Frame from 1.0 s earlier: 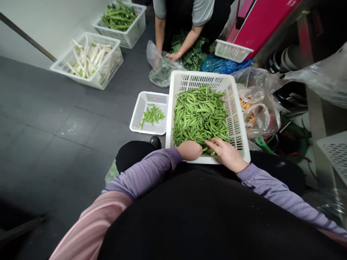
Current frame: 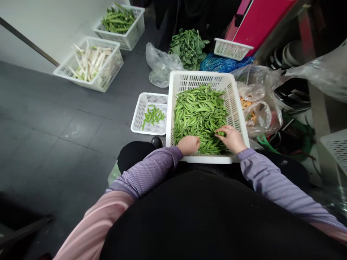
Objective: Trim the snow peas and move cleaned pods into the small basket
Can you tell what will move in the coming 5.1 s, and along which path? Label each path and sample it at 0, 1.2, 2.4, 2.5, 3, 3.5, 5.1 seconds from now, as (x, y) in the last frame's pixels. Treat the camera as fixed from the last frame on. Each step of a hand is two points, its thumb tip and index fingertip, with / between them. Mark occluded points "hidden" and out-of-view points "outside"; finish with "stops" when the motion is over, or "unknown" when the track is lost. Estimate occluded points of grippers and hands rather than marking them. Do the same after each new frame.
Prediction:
bunch of green snow peas: (221, 134) (220, 141) (227, 127) (235, 126) (220, 143) (220, 152) (229, 128)
left hand: (199, 143)/(199, 145) (204, 151)/(200, 155) (198, 153)/(198, 154) (190, 149)/(192, 151) (207, 147)/(205, 149) (193, 138)/(191, 142) (200, 143)/(199, 147)
right hand: (215, 135)/(213, 133) (215, 144)/(211, 140) (224, 129)/(225, 127) (226, 127)/(226, 127) (210, 138)/(213, 137) (211, 147)/(210, 146) (218, 126)/(224, 126)

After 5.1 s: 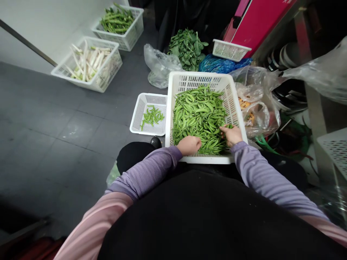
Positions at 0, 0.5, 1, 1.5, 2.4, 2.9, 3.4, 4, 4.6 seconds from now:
bunch of green snow peas: (227, 129) (215, 144) (227, 142) (214, 144) (219, 127) (215, 144) (224, 142) (215, 142) (213, 144)
left hand: (199, 144)/(198, 148) (204, 143)/(204, 148) (208, 151)/(208, 145) (204, 143)/(199, 147) (198, 140)/(199, 144) (203, 141)/(205, 147) (199, 149)/(202, 143) (205, 145)/(201, 151) (191, 152)/(192, 152)
right hand: (217, 126)/(222, 127) (208, 144)/(207, 144) (219, 139)/(222, 136) (206, 148)/(205, 145) (214, 128)/(213, 125) (209, 144)/(206, 143) (216, 137)/(217, 135) (206, 146)/(205, 144) unknown

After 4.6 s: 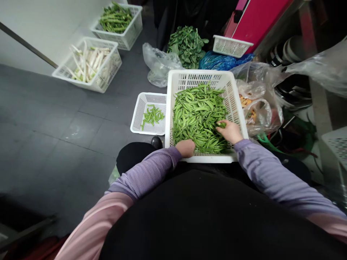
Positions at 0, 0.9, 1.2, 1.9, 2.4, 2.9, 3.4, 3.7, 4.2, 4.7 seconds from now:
bunch of green snow peas: (214, 143) (211, 145) (225, 142) (209, 152) (232, 132) (224, 131) (216, 144) (212, 149) (215, 145) (225, 153)
left hand: (192, 151)/(193, 152) (203, 143)/(205, 147) (191, 147)/(191, 148) (204, 152)/(199, 156) (193, 150)/(194, 151) (199, 146)/(200, 149) (206, 137)/(204, 131) (207, 135)/(208, 136) (206, 142)/(204, 144) (190, 134)/(188, 136)

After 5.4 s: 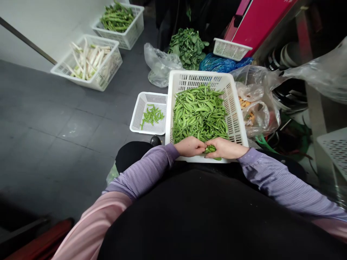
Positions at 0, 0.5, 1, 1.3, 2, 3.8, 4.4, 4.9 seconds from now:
bunch of green snow peas: (210, 149) (241, 125) (219, 127) (222, 140) (218, 148) hidden hidden hidden
small bunch of green snow peas: hidden hidden hidden hidden hidden hidden (210, 143) (217, 153)
left hand: (203, 149)/(199, 154) (190, 150)/(190, 150) (198, 144)/(197, 146) (206, 141)/(207, 142) (201, 143)/(203, 136) unknown
right hand: (207, 155)/(208, 151) (231, 120)/(229, 121) (212, 130)/(212, 129) (214, 134)/(215, 134) (209, 146)/(209, 143) (200, 142)/(204, 143) (203, 140)/(210, 145) (215, 152)/(218, 155)

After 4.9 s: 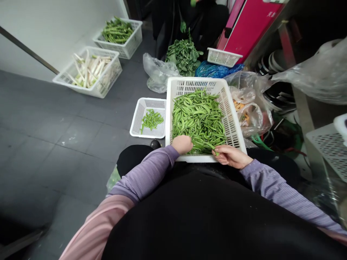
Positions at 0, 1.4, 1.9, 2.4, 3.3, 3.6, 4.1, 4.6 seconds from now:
small bunch of green snow peas: (215, 152) (222, 131) (215, 138) (211, 144) (216, 136) (212, 138) (208, 141) (208, 135)
left hand: (190, 142)/(190, 141) (191, 149)/(193, 147) (204, 139)/(203, 140) (196, 136)/(200, 140) (193, 147)/(195, 146) (201, 144)/(202, 148) (199, 141)/(200, 147) (196, 131)/(198, 133)
right hand: (213, 151)/(216, 154) (219, 137)/(220, 135) (207, 140)/(213, 140) (203, 146)/(205, 148) (210, 137)/(207, 135) (209, 137)/(205, 134) (208, 134)/(207, 137) (197, 136)/(199, 136)

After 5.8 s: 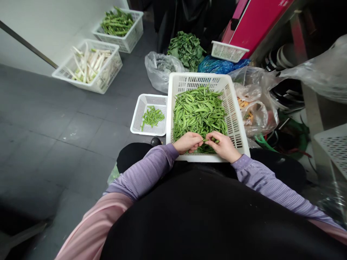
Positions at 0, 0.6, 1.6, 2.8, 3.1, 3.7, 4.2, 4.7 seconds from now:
small bunch of green snow peas: (211, 139) (221, 135) (225, 132) (215, 139) (215, 138) (219, 137) (209, 138) (211, 140)
left hand: (200, 141)/(200, 145) (201, 142)/(204, 146) (187, 152)/(189, 151) (205, 138)/(205, 141) (205, 136)/(206, 139) (202, 146)/(202, 143) (202, 137)/(200, 144) (187, 150)/(188, 148)
right hand: (206, 141)/(207, 141) (210, 132)/(214, 133) (218, 132)/(218, 134) (209, 140)/(207, 139) (207, 140)/(208, 138) (216, 132)/(217, 132) (203, 141)/(200, 141) (211, 136)/(212, 136)

